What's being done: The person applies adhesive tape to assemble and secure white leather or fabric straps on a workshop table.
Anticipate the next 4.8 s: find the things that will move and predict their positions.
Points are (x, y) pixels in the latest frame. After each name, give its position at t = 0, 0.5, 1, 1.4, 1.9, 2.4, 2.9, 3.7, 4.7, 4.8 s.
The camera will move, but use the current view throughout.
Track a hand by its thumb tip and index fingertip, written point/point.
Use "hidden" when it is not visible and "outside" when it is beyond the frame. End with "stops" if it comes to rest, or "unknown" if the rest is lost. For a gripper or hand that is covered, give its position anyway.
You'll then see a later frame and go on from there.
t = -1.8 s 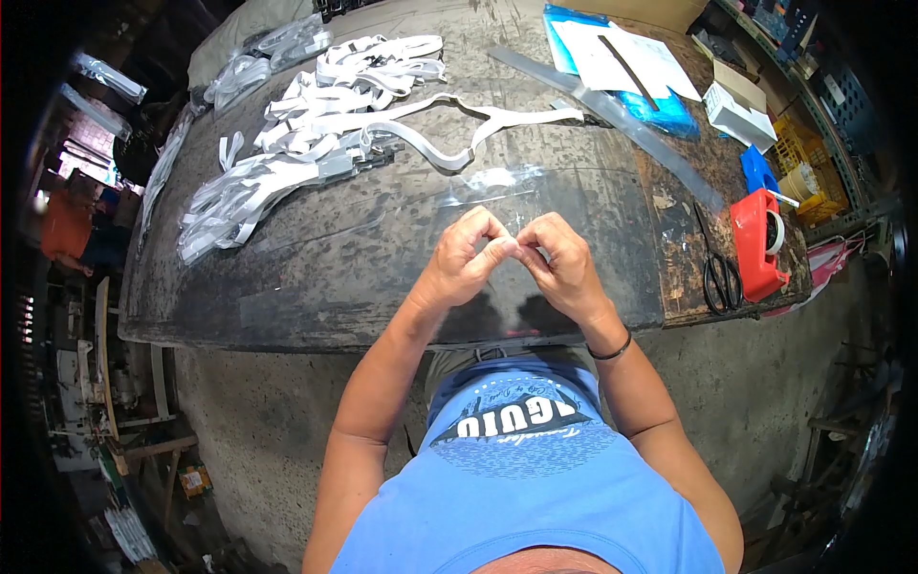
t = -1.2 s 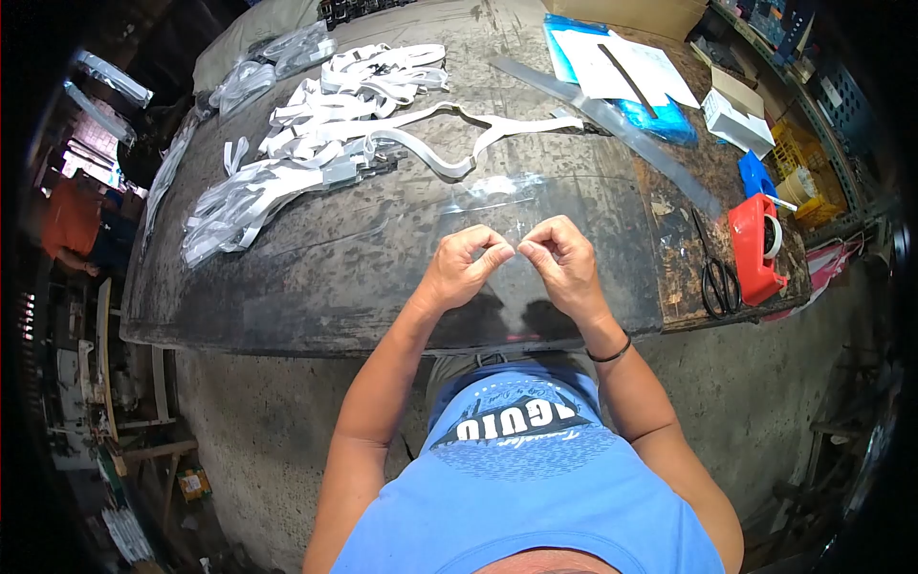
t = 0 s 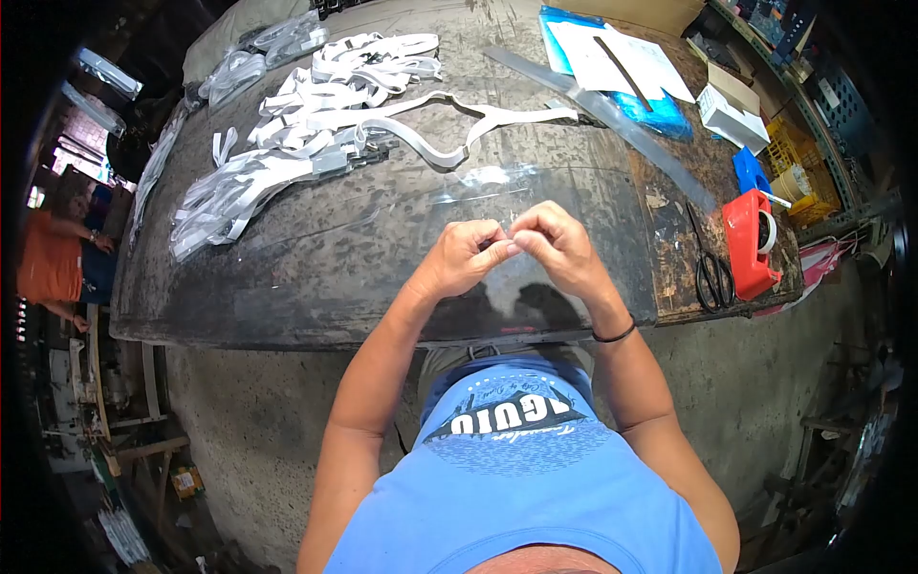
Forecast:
white Y-shaped suspender strap: (493, 115) (493, 115) (493, 115) (493, 115) (493, 115) (493, 115) (473, 116) (498, 123) (484, 130) (484, 128)
long clear plastic sleeve: (361, 264) (364, 266) (368, 265) (359, 268) (350, 294) (360, 279) (360, 285) (483, 261) (455, 265) (457, 262)
left hand: (514, 249)/(501, 251) (516, 253)/(507, 250) (513, 255)/(502, 250) (514, 249)/(506, 247) (501, 248)/(498, 249) (504, 276)/(498, 271) (507, 271)/(494, 268) (480, 228)/(473, 228) stops
right hand: (521, 224)/(528, 234) (518, 233)/(527, 239) (530, 239)/(534, 238) (525, 244)/(529, 234) (518, 214)/(520, 206) (389, 128)/(356, 123) (392, 54)/(383, 50) (543, 210)/(535, 192) (511, 216)/(499, 191) (515, 212)/(509, 197)

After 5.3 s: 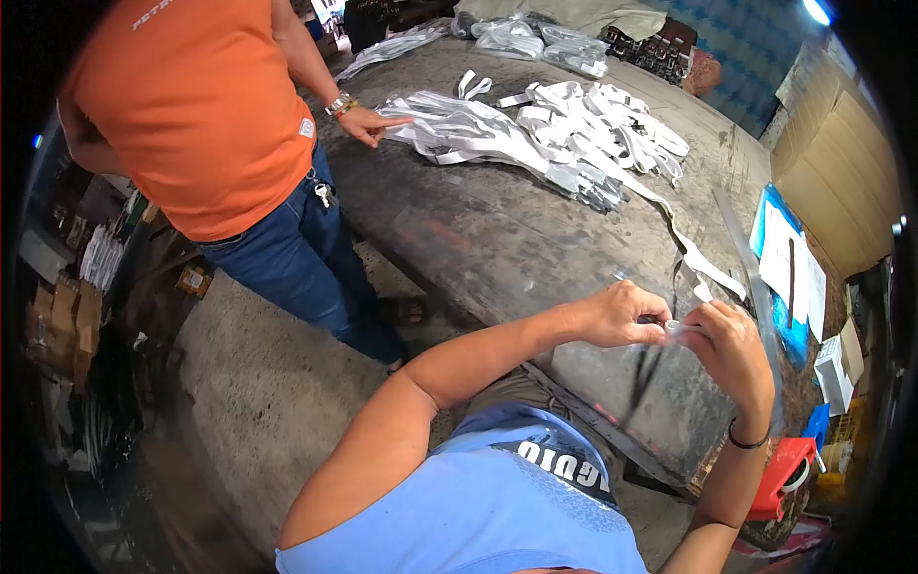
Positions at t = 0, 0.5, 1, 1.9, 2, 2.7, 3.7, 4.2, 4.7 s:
white Y-shaped suspender strap: (694, 260) (706, 273) (708, 279) (705, 288) (701, 293) (686, 298) (694, 354) (689, 375) (699, 383)
long clear plastic sleeve: (645, 330) (662, 335) (659, 334) (618, 311) (609, 310) (553, 272) (557, 280) (561, 296) (567, 302)
left hand: (663, 346)/(666, 331) (663, 338)/(664, 331) (661, 328)/(655, 325) (616, 307)/(606, 306) (615, 304)/(605, 302) (637, 303)/(627, 301) (615, 323)/(607, 320) (642, 347)/(635, 339) (656, 356)/(650, 347)
right hand: (686, 336)/(691, 328) (697, 336)/(703, 330) (682, 334)/(687, 327) (641, 315)/(651, 308) (650, 309)/(660, 305) (663, 305)/(667, 304) (706, 376)/(717, 365) (697, 388)/(702, 381) (711, 393)/(711, 395)

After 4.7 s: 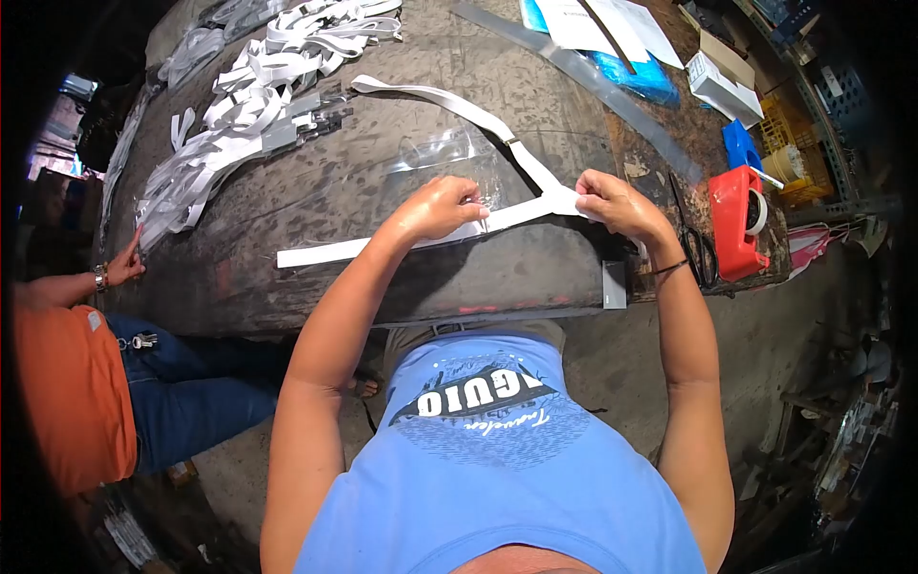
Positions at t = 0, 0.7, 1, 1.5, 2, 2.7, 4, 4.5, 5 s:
white Y-shaped suspender strap: (559, 199) (566, 198) (547, 200) (554, 212) (545, 211) (537, 208) stops
long clear plastic sleeve: (341, 254) (336, 258) (350, 253) (363, 250) (377, 241) (394, 241) (361, 245) stops
short clear plastic sleeve: (438, 151) (438, 151) (438, 151) (438, 151) (438, 151) (438, 151) (414, 151) (396, 171) (425, 165)
left hand: (484, 214)/(475, 208) (496, 213)/(495, 201) (492, 216)/(496, 196) (508, 206)/(510, 187) (503, 205)/(491, 204) (316, 231)/(299, 244) (404, 246)/(392, 233) (416, 174)/(375, 123) (410, 169)/(410, 165)
right hand: (581, 201)/(583, 202) (587, 197)/(588, 190) (544, 206)/(538, 195) (554, 205)/(554, 186) (557, 226)/(565, 209) (526, 238)/(519, 221) (447, 155)/(457, 134) (432, 166)/(428, 158) (478, 133)/(472, 116)

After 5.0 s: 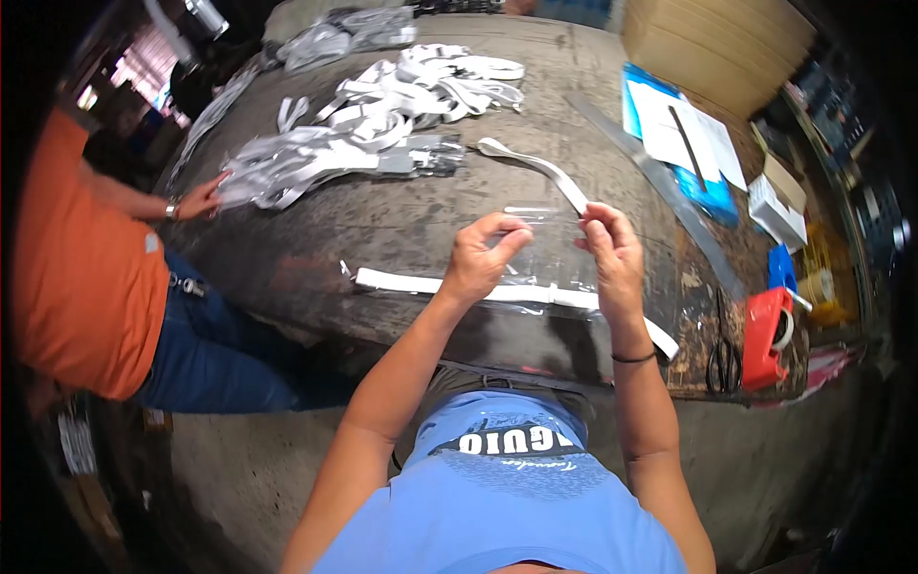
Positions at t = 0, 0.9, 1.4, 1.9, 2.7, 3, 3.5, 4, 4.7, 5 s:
short clear plastic sleeve: (545, 237) (519, 269) (555, 265) (570, 273) (575, 281) hidden hidden hidden (543, 264) (548, 273)
left hand: (527, 235)/(527, 232) (515, 250)/(519, 250) (543, 273)/(539, 276) (556, 284)/(548, 283) (567, 286)/(561, 285) (560, 287)/(565, 281) (556, 286)/(551, 287) (577, 297)/(572, 286) (548, 277)/(544, 280) (549, 273)/(541, 275)
right hand: (589, 223)/(585, 207) (531, 266)/(551, 209) (549, 258)/(556, 261) (568, 256)/(569, 266) (574, 267)/(580, 279) (573, 283)/(570, 282) (586, 300)/(594, 304) (582, 302)/(591, 304) (569, 259)/(574, 265) (556, 252)/(559, 254)

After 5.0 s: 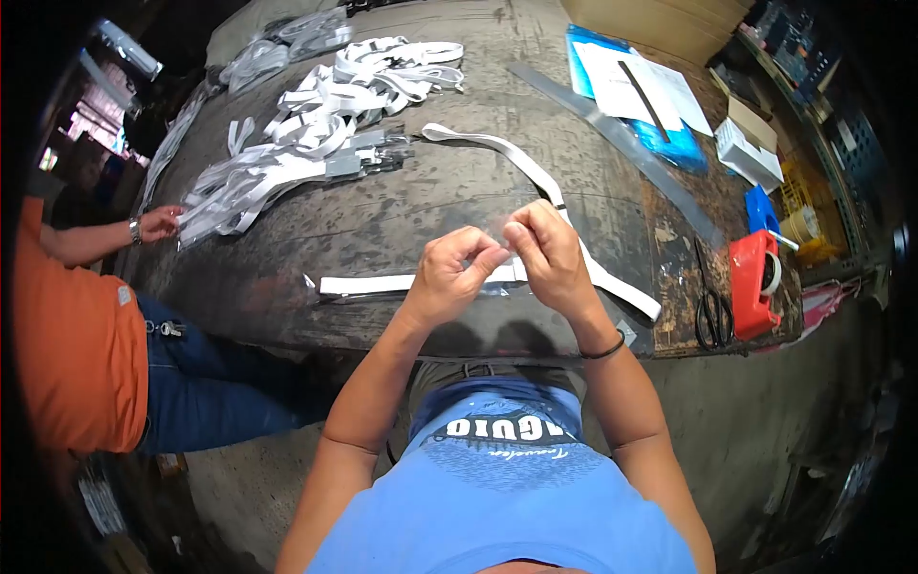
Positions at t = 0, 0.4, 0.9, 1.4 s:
short clear plastic sleeve: (506, 251) (497, 260) (499, 246) (485, 241)
left hand: (503, 253)/(496, 256) (496, 263)/(492, 265) (493, 252)/(484, 257) (481, 249)/(474, 251)
right hand: (504, 229)/(509, 231) (494, 237)/(501, 243) (499, 220)/(509, 232) (481, 226)/(493, 238)

